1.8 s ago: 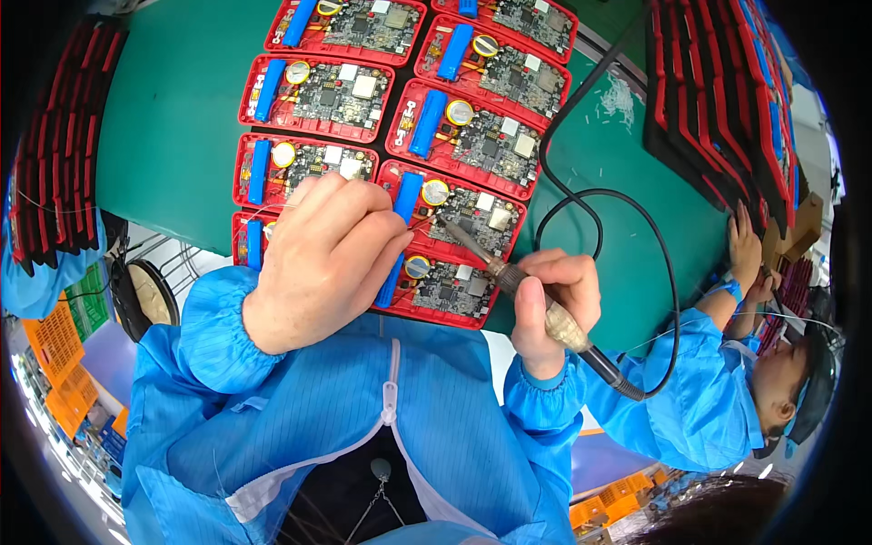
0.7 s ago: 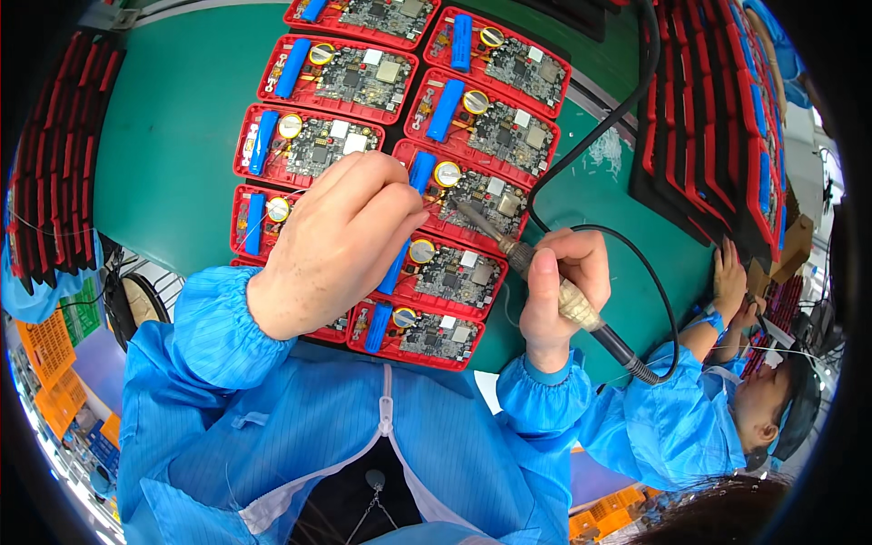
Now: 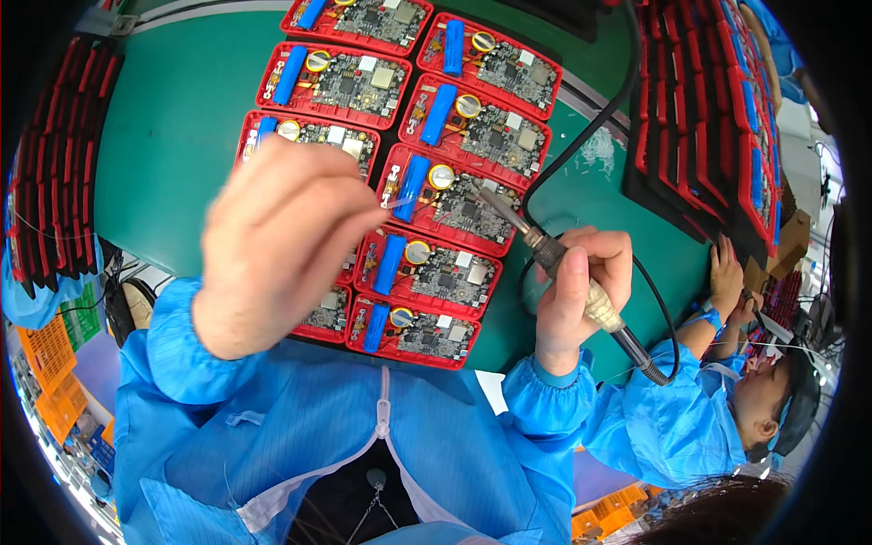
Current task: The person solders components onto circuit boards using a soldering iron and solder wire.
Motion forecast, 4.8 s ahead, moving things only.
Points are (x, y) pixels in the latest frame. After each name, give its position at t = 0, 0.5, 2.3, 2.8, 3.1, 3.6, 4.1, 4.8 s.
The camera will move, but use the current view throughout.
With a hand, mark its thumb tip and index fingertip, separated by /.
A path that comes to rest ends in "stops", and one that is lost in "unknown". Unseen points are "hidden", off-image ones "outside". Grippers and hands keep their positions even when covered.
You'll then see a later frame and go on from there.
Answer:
soldering iron: (570, 277) (588, 222) (586, 155) (582, 153) (583, 153) (624, 226) hidden hidden
thin solder wire: (396, 204) (453, 127) (469, 63) (471, 62) (474, 61) (324, 139) (236, 210) (247, 285)
left hand: (356, 206)/(353, 195) (426, 131)/(427, 114) (448, 69)/(448, 54) (448, 67)/(448, 54) (452, 66)/(452, 54) (294, 52)/(285, 31) (222, 187)/(215, 185) (252, 233)/(258, 222)
right hand: (563, 248)/(576, 250) (567, 185)/(585, 193) (560, 113)/(576, 129) (553, 112)/(571, 127) (553, 110)/(571, 126) (614, 180)/(619, 190) unknown

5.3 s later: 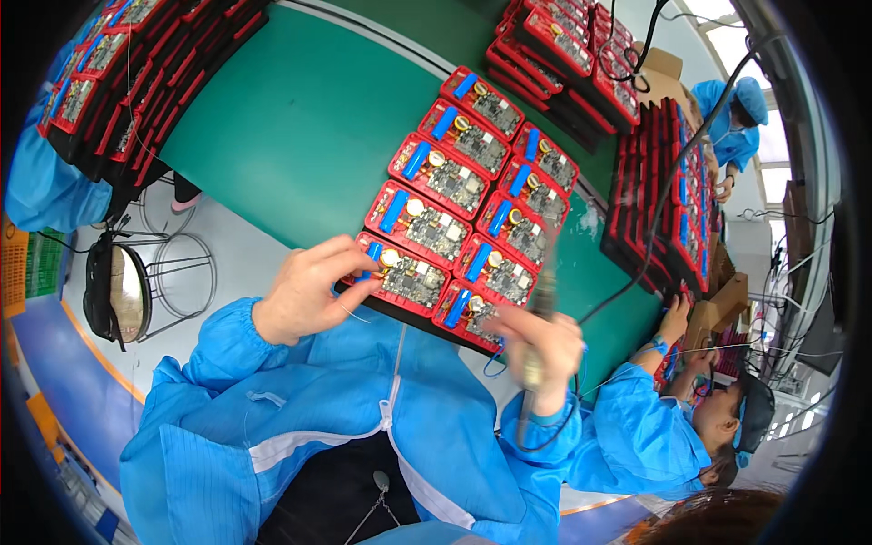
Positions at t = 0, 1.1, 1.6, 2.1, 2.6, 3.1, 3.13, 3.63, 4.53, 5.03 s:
soldering iron: (538, 334) (401, 291) (494, 291) (542, 317) (460, 338) stops
thin solder wire: (352, 312) (358, 314) (372, 310) (373, 325) (387, 325) (388, 329) (388, 329) (391, 330) (383, 330) (392, 329)
left hand: (371, 280)/(373, 267) (367, 287)/(371, 278) (375, 285)/(373, 280) stops
right hand: (488, 326)/(498, 311) (393, 304)/(388, 292) (474, 290)/(471, 277) (554, 341)/(554, 290) (432, 328)/(457, 317) unknown

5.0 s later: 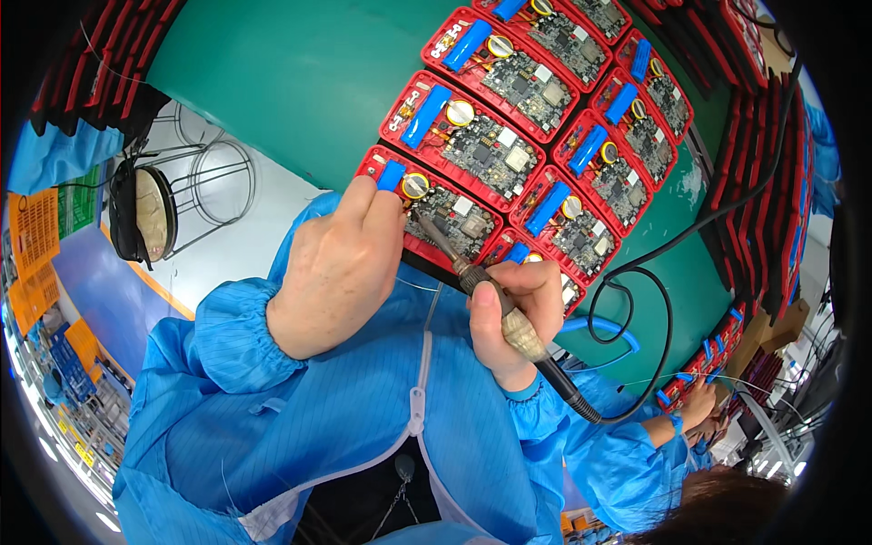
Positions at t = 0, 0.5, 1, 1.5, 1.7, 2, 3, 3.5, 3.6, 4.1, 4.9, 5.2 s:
soldering iron: (501, 312) (529, 320) (573, 293) (500, 173) (505, 170) (593, 232) (543, 258) (534, 257) (532, 257) (540, 258) (604, 292) (653, 254)
thin solder wire: (410, 283) (413, 281) (381, 267) (440, 203) (441, 203) (439, 201) (435, 196) (427, 192) (430, 193) (434, 193) (440, 194) (442, 177)
left hand: (393, 223)/(388, 222) (392, 224)/(388, 222) (385, 200)/(386, 181) (428, 171)/(440, 149) (436, 170)/(445, 151) (449, 165)/(445, 154) (432, 154)/(427, 151) (433, 154)/(427, 152) (434, 153)/(429, 151) (435, 155)/(427, 153) (431, 155)/(430, 150) (435, 120)/(433, 103)
right hand: (466, 286)/(496, 279) (503, 302)/(534, 288) (491, 279)/(547, 206) (486, 192)/(464, 148) (485, 188)/(468, 150) (588, 209)/(590, 193) (515, 226)/(543, 227) (501, 224)/(535, 222) (498, 226)/(533, 222) (510, 231)/(545, 227) (592, 277)/(614, 264) (586, 232)/(648, 178)

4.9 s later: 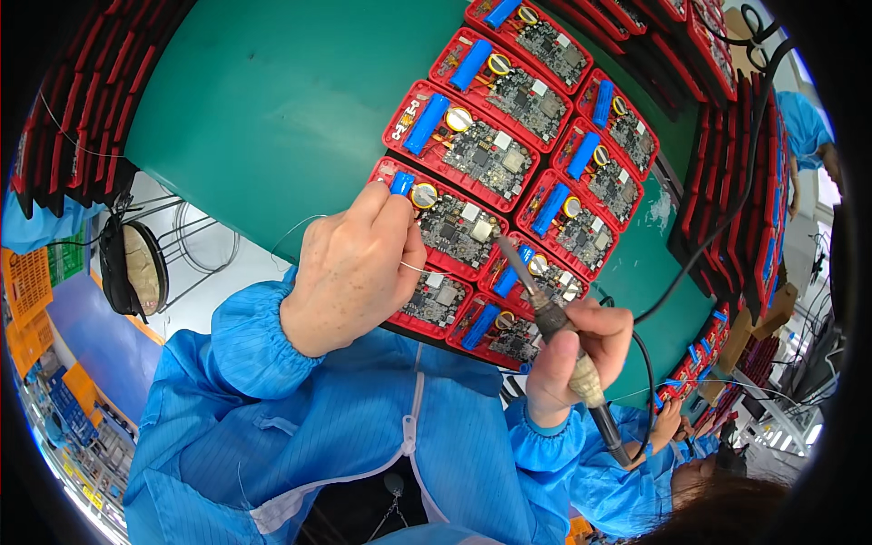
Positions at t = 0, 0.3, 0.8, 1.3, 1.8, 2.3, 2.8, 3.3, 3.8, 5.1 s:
soldering iron: (567, 347) (607, 318) (512, 171) (492, 171) (695, 301) (558, 248) (553, 245) (552, 243) (551, 245) (530, 144)
thin solder wire: (414, 267) (414, 258) (430, 196) (404, 181) (403, 180) (420, 184) (430, 194) (426, 192) (428, 193) hidden
left hand: (403, 230)/(401, 228) (402, 202)/(399, 188) (435, 165)/(430, 155) (432, 160)/(428, 154) (429, 157)/(426, 152) (431, 159)/(424, 151) (432, 163)/(426, 157) (435, 158)/(427, 156) (432, 159)/(427, 154) (483, 122)/(480, 113)
right hand: (552, 341)/(577, 317) (543, 306)/(605, 243) (472, 177)/(480, 156) (473, 188)/(461, 160) (676, 265)/(711, 231) (526, 222)/(551, 215) (526, 216)/(542, 211) (525, 217)/(540, 213) (523, 218)/(542, 213) (526, 140)/(517, 116)

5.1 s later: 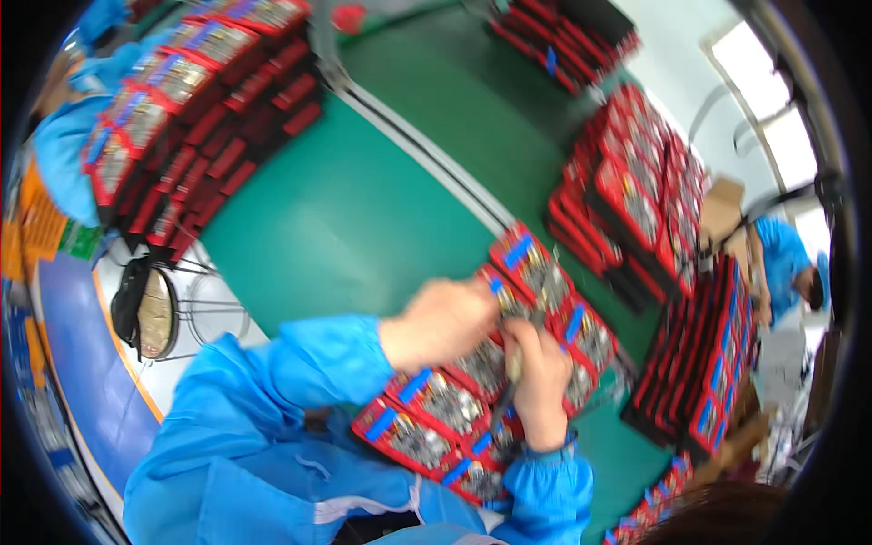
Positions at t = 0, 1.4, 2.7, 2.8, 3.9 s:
soldering iron: (515, 347) (550, 299) (597, 396) (596, 392) (549, 377)
left hand: (486, 326)/(485, 318) (509, 300)/(509, 294) (490, 312)/(489, 304) (489, 311)/(486, 305) (480, 316)/(478, 312)
right hand: (513, 343)/(510, 328) (535, 299)/(533, 296) (588, 369)/(606, 345) (580, 364)/(597, 346) (531, 356)/(549, 359)

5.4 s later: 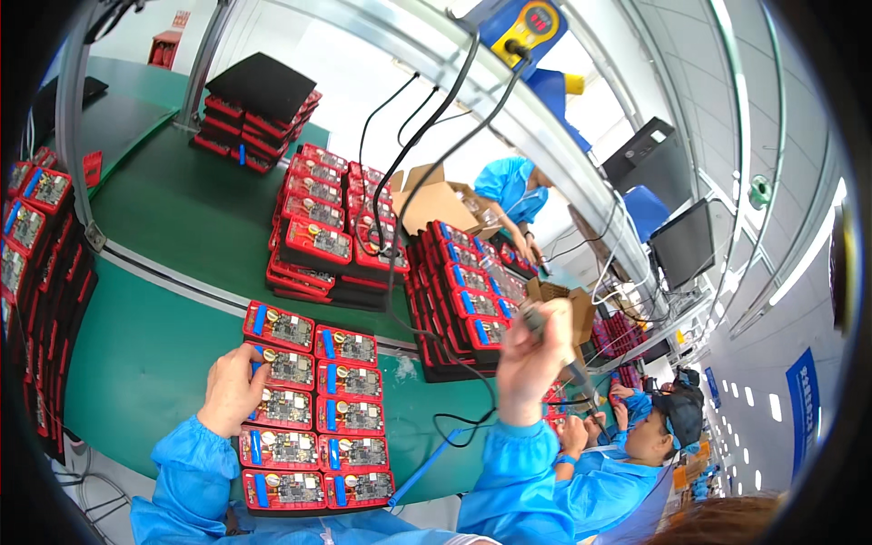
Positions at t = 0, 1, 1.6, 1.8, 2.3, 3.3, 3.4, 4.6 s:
soldering iron: (548, 338) (415, 373) (296, 335) (296, 333) (299, 325) (409, 352) (407, 354) (331, 354)
thin solder wire: hidden (240, 362) hidden hidden hidden hidden hidden (270, 352)
left hand: (263, 369)/(256, 364) (243, 345)/(237, 340) (268, 334)/(263, 327) (272, 339)/(268, 330) (277, 334)/(274, 328) (279, 327)/(278, 327) (278, 327)/(278, 327) (266, 337)/(263, 333)
right hand: (557, 311)/(544, 312) (387, 401)/(408, 355) (296, 338)/(281, 324) (293, 340)/(275, 325) (297, 336)/(286, 326) (396, 363)/(392, 334) (389, 358)/(388, 329) (309, 347)/(321, 340)

